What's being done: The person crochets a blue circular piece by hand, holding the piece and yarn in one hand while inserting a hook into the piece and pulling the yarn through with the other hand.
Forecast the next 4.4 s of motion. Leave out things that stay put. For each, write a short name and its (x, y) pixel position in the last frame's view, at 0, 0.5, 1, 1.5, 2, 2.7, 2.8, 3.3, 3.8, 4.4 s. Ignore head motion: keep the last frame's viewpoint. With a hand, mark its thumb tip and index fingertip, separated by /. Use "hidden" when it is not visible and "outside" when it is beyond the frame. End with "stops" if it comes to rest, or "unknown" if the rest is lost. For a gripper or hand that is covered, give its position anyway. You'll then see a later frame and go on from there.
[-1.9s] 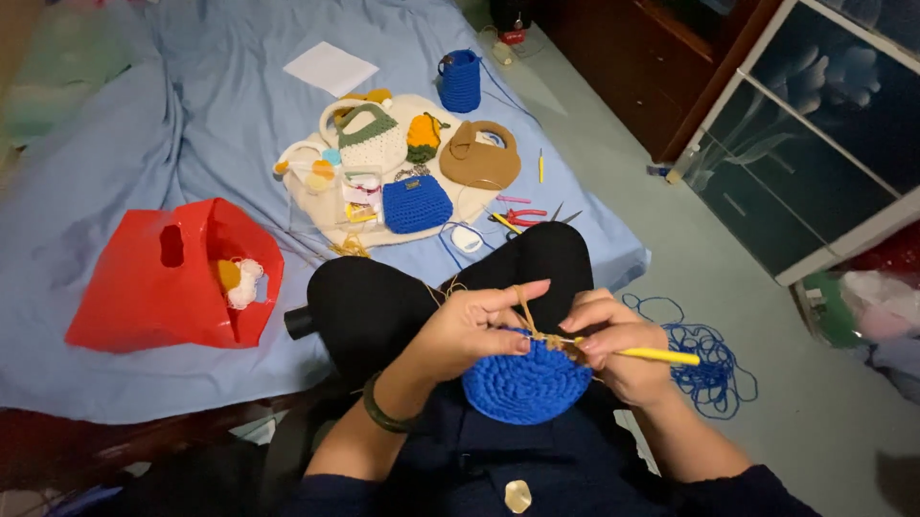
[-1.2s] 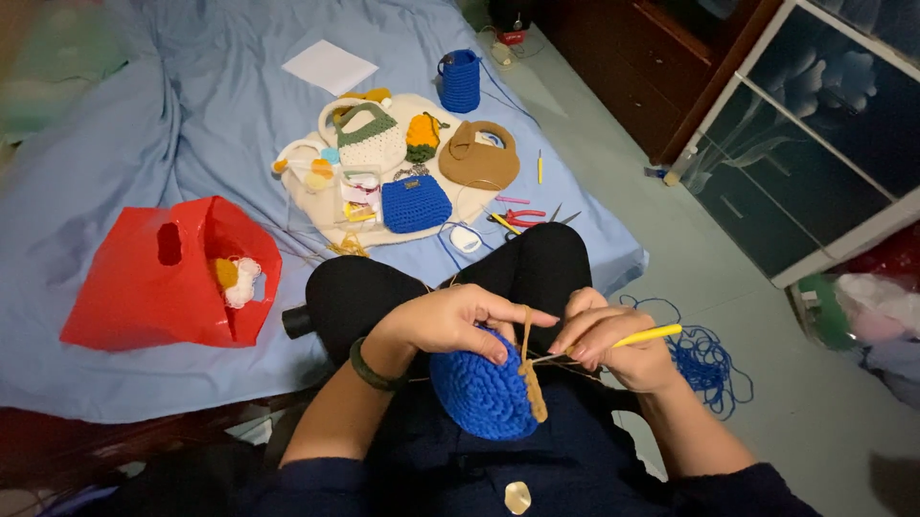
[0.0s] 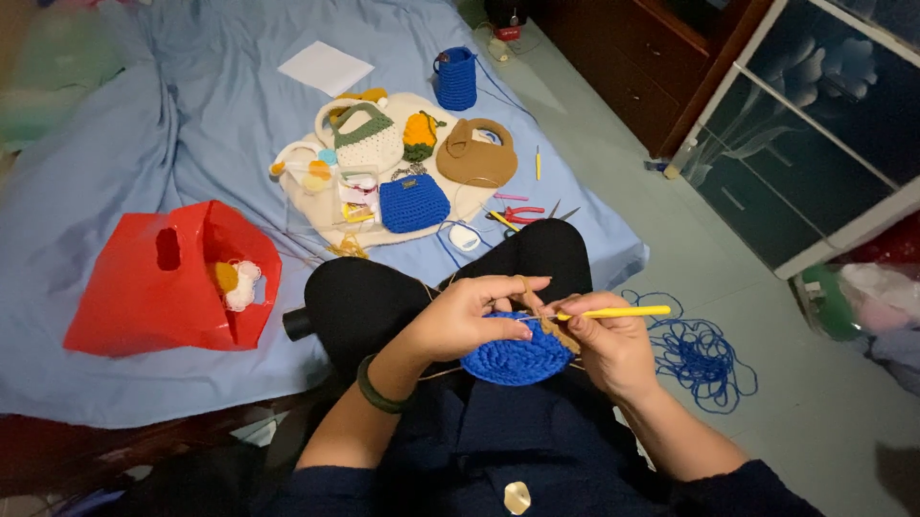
blue crocheted circle: (517, 355) (518, 363) (526, 361) (521, 361) (516, 354) (512, 345) (507, 343) (505, 364) (521, 394) (533, 398)
yellow-handled crochet hook: (595, 313) (591, 312) (588, 307) (595, 325) (597, 305) (600, 323) (598, 336) (579, 400) (609, 402) (609, 330)
tan yarn strand: (530, 299) (532, 302) (529, 301) (530, 302) (526, 303) (524, 321) (523, 318) (524, 307) (523, 328) (532, 337)
left hand: (531, 338)/(545, 283) (531, 337)/(546, 284) (526, 336)/(541, 286) (528, 336)/(542, 283) (519, 336)/(535, 286) (516, 347)/(536, 300) (518, 346)/(536, 301) (526, 343)/(528, 290) (526, 364)/(541, 318) (524, 356)/(537, 345)
right hand: (570, 318)/(567, 310) (567, 316)/(563, 307) (564, 314)/(559, 308) (556, 331)/(549, 318) (571, 312)/(567, 305) (561, 336)/(551, 335) (553, 346)/(549, 344) (541, 361)/(530, 352) (555, 383)/(542, 381) (589, 342)/(586, 337)

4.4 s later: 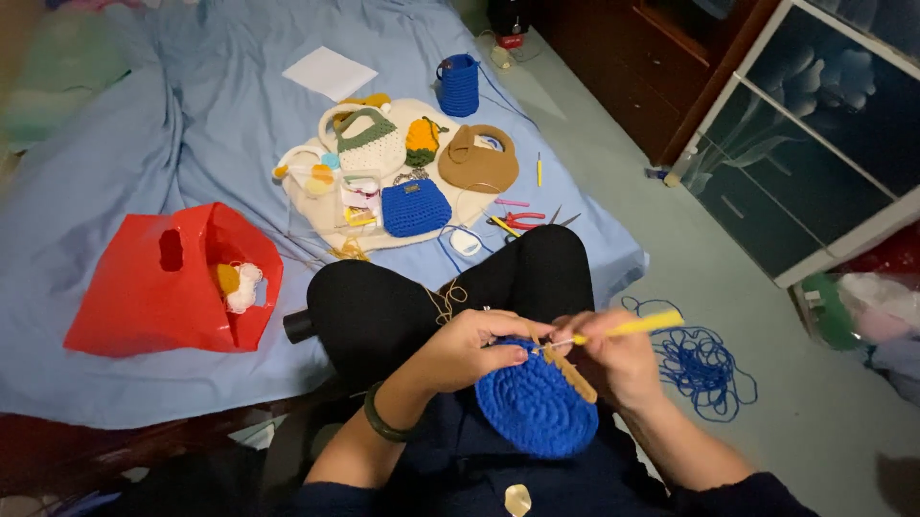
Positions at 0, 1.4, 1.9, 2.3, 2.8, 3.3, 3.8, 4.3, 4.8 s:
blue crocheted circle: (535, 401) (511, 399) (514, 393) (524, 379) (528, 372) (525, 370) (522, 363) (508, 394) (502, 401)
yellow-handled crochet hook: (611, 333) (642, 358) (603, 309) (606, 321) (604, 317) (602, 321) (601, 309) (598, 313) (597, 345)
tan yarn strand: (535, 339) (534, 342) (545, 355) (544, 327) (547, 321) (543, 324) (539, 327) (536, 348) (537, 355)
left hand: (527, 358)/(539, 348) (522, 368)/(545, 335) (525, 373)/(541, 357) (535, 356)/(544, 331) (543, 349)/(545, 319) (541, 349)/(541, 322) (530, 345)/(532, 329) (518, 364)/(532, 349) (531, 376)/(546, 352)
right hand: (590, 345)/(588, 340) (610, 367)/(599, 378) (592, 318)/(582, 314) (578, 329)/(576, 319) (575, 323)/(574, 315) (571, 331)/(566, 320) (582, 314)/(578, 313) (577, 331)/(573, 330) (565, 360)/(557, 368)

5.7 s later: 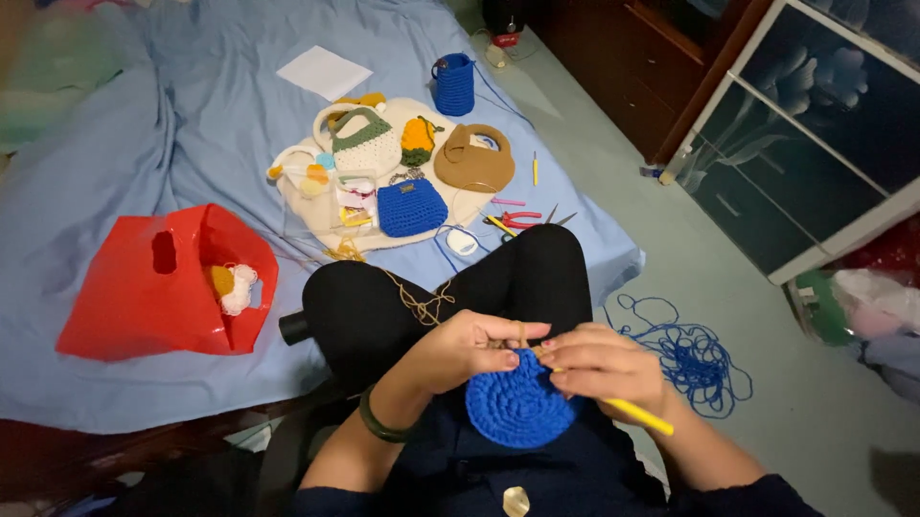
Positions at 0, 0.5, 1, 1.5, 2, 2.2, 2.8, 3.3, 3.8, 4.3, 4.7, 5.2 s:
blue crocheted circle: (522, 401) (523, 403) (516, 386) (535, 368) (528, 370) (529, 377) (530, 355) (528, 384) (550, 412) (528, 371) (526, 380) (511, 403)
yellow-handled crochet hook: (614, 401) (611, 319) (596, 329) (596, 328) (609, 318) (615, 334) (619, 318) (619, 326) (635, 382) (618, 385) (594, 424) (638, 380)
tan yarn strand: (523, 336) (534, 341) (533, 342) (449, 314) (537, 335) (537, 343) (540, 330) (534, 340) (442, 315) (440, 311) (431, 329) (405, 326)
left hand: (513, 364)/(543, 331) (522, 363)/(541, 351) (541, 391)/(549, 324) (540, 375)/(558, 336) (537, 367)/(549, 321) (537, 376)/(551, 329) (548, 359)/(556, 314) (534, 377)/(551, 327) (537, 392)/(552, 371) (541, 366)/(550, 311) (540, 384)/(557, 338) (520, 399)/(529, 378)
right hand: (559, 395)/(555, 384) (582, 335)/(572, 333) (569, 346)/(557, 341) (563, 348)/(553, 349) (572, 336)/(564, 326) (583, 344)/(565, 348) (583, 331)/(580, 320) (585, 340)/(576, 340) (587, 381)/(578, 378) (569, 366)/(553, 365) (548, 389)/(554, 388) (602, 395)/(584, 382)

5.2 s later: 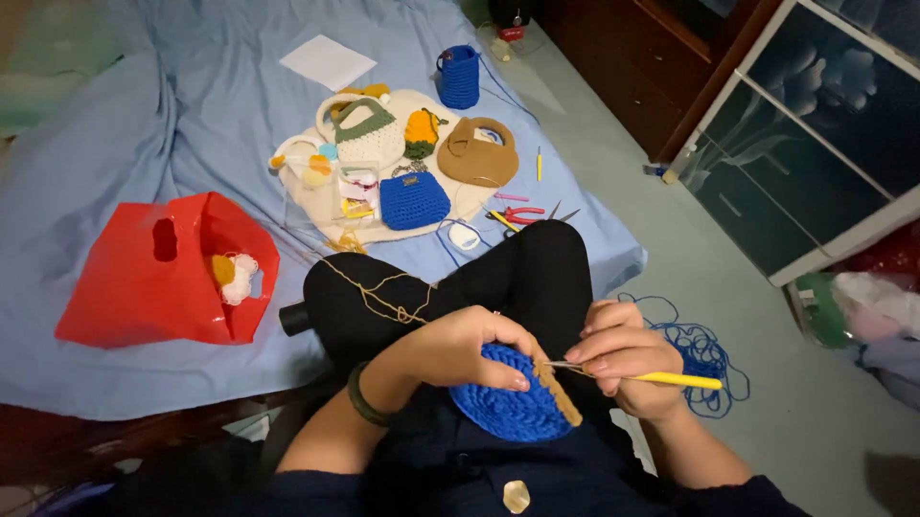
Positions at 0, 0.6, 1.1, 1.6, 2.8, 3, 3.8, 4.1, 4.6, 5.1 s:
blue crocheted circle: (513, 396) (518, 383) (522, 359) (515, 363) (525, 382) (526, 388) (527, 366) (532, 378) (524, 394) (523, 382)
yellow-handled crochet hook: (643, 376) (610, 319) (612, 317) (617, 311) (577, 403) (584, 403) (622, 350) (600, 312) (621, 402) (604, 385)
tan yarn strand: (408, 317) (403, 312) (407, 310) (409, 306) (426, 317) (425, 319) (427, 306) (426, 310) stops
left hand: (522, 393)/(531, 373) (534, 373)/(540, 356) (535, 358)/(548, 327) (530, 354)/(537, 317) (533, 355)/(541, 317) (525, 355)/(543, 328) (517, 351)/(544, 331) (531, 359)/(544, 341) (531, 377)/(546, 355) (526, 366)/(544, 342)
right hand: (605, 391)/(587, 377) (586, 332)/(578, 322) (583, 323)/(576, 320) (588, 323)/(580, 320) (547, 349)/(547, 362) (548, 355)/(544, 367) (578, 358)/(571, 351) (585, 320)/(578, 314) (582, 389)/(568, 377) (558, 373)/(548, 363)

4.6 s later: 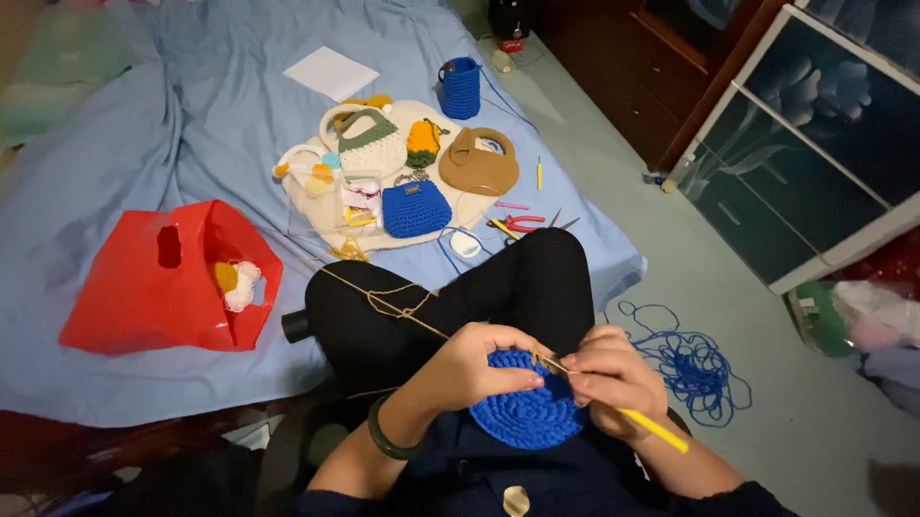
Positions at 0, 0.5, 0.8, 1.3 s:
blue crocheted circle: (526, 402) (525, 390) (525, 361) (525, 398)
yellow-handled crochet hook: (622, 409) (606, 393) (593, 393) (622, 373)
left hand: (532, 385)/(547, 363) (528, 374)/(545, 350) (535, 357)/(540, 305) (532, 384)/(551, 345)
right hand: (584, 397)/(570, 385) (559, 381)/(549, 371) (560, 375)/(550, 365) (580, 373)/(572, 369)

